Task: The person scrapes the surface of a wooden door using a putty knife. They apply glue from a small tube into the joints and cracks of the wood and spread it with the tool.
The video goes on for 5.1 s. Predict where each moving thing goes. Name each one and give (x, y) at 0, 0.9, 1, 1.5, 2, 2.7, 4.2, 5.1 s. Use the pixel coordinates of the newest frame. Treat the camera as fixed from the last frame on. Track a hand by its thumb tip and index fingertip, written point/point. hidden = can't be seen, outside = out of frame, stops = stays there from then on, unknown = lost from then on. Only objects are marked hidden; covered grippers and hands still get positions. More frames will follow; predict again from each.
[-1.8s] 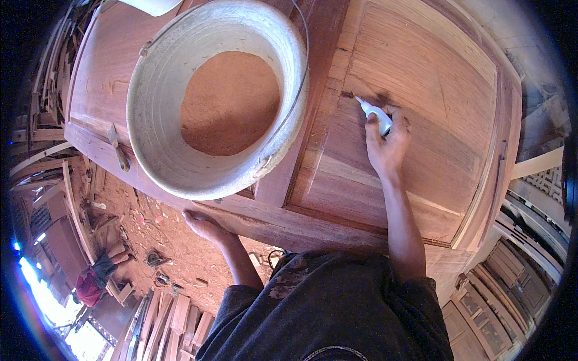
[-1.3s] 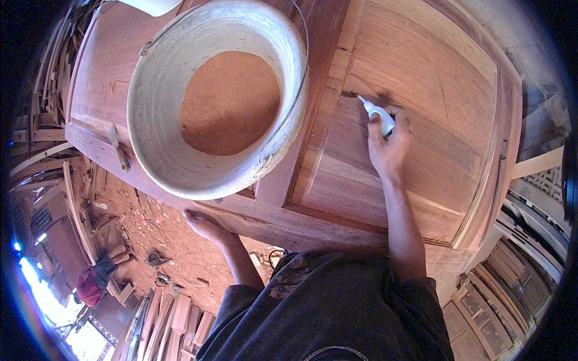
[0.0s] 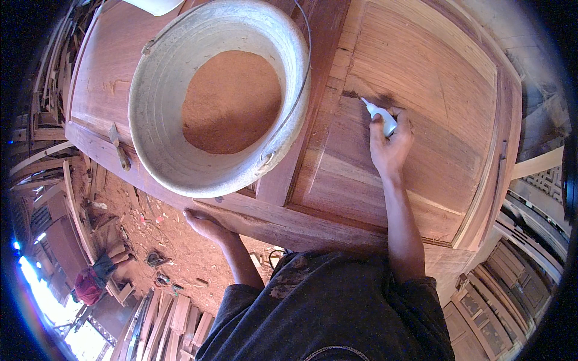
small white glue bottle: (382, 117) (406, 115) (418, 123) (436, 196) (420, 238) (400, 258) (115, 193) (103, 73)
left hand: (183, 212)/(189, 200) (184, 209)/(189, 197) (185, 208)/(191, 200) (178, 197)/(187, 193) (169, 189)/(179, 183) (183, 208)/(190, 195) (170, 237)/(173, 235) (151, 197)/(156, 195)
right hand: (378, 114)/(386, 113) (407, 116)/(404, 114) (419, 123)/(416, 120) (442, 199)/(434, 191) (426, 242)/(420, 228) (406, 263)/(401, 251) (111, 193)/(114, 188) (101, 70)/(105, 71)

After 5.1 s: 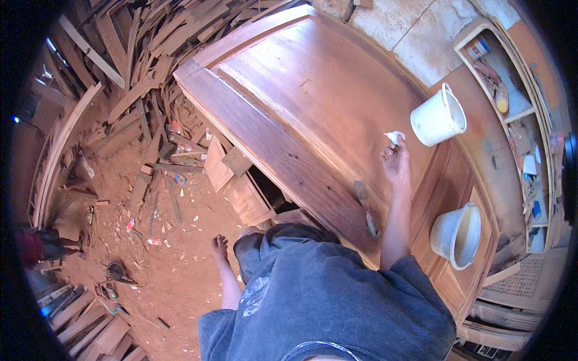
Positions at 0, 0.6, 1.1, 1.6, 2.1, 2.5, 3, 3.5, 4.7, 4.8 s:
small white glue bottle: (395, 137) (367, 111) (367, 110) (366, 110) (366, 110) (367, 111) (368, 111) (369, 111) (364, 107) (364, 107)
left hand: (217, 235)/(219, 234) (234, 236)/(235, 237) stops
right hand: (400, 136)/(395, 137) (366, 107)/(364, 110) (366, 107)/(364, 111) (365, 107)/(364, 109) (366, 107)/(366, 109) (367, 108)/(366, 111) (368, 108)/(367, 109) (368, 108)/(367, 110) (364, 103)/(364, 106) (364, 103)/(363, 106)

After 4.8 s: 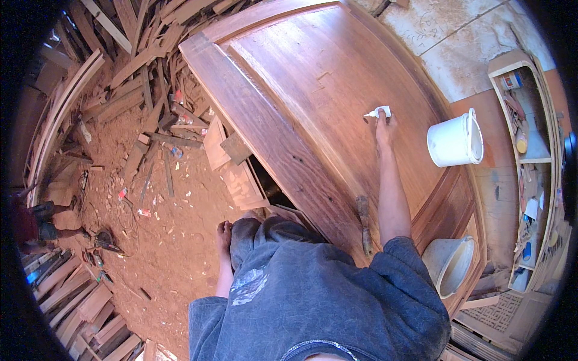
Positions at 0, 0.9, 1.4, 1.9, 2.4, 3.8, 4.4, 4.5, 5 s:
small white glue bottle: (380, 113) (379, 112) (402, 123) (422, 184) (423, 202) (428, 210) (427, 211) (427, 211) (333, 202)
left hand: (227, 221)/(228, 222) (227, 221)/(228, 221) (225, 223)/(226, 223) (228, 219)/(229, 219) (226, 219)/(226, 219) (223, 212)/(223, 212) (225, 211)/(226, 212) (225, 212)/(225, 212) (304, 205)/(305, 187)
right hand: (381, 108)/(379, 111) (379, 109)/(379, 111) (405, 120)/(400, 120) (427, 184)/(422, 183) (428, 203)/(423, 201) (430, 209)/(427, 210) (428, 209)/(425, 209) (430, 210)/(427, 209) (344, 206)/(330, 201)

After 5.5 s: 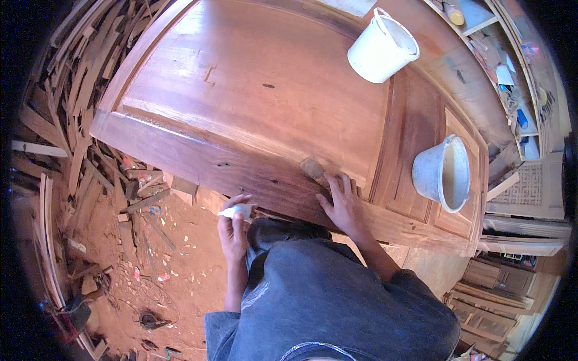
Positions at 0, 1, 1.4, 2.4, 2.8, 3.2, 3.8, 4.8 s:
small white glue bottle: (238, 212) (225, 195) (215, 189) (223, 189) (218, 194) (217, 195) (214, 197) (261, 189)
wooden-handled putty knife: (326, 183) (340, 133) (348, 122) (340, 123) (349, 128) (356, 131) (365, 160) (394, 154)
left hand: (239, 210)/(242, 197) (222, 194)/(226, 181) (212, 188)/(217, 175) (219, 188)/(223, 174) (214, 193)/(217, 179) (214, 193)/(215, 179) (213, 196)/(214, 183) (270, 189)/(265, 176)
right hand: (322, 194)/(328, 174) (340, 126)/(339, 127) (358, 113)/(350, 116) (349, 121)/(342, 120) (356, 124)/(352, 124) (364, 126)/(358, 127) (362, 157)/(368, 142) (386, 147)/(389, 151)

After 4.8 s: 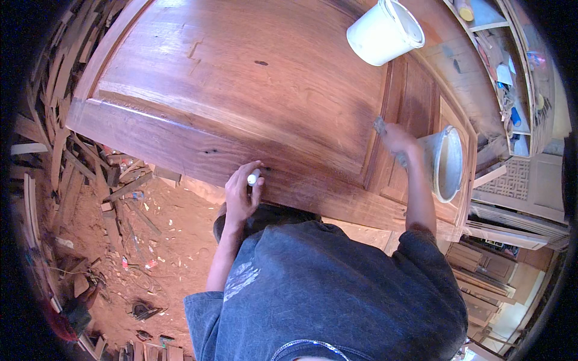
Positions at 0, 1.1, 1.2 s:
wooden-handled putty knife: (390, 141) (399, 118) (399, 117)
right hand: (382, 133)/(385, 136) (384, 118)/(397, 126) (384, 118)/(397, 125)

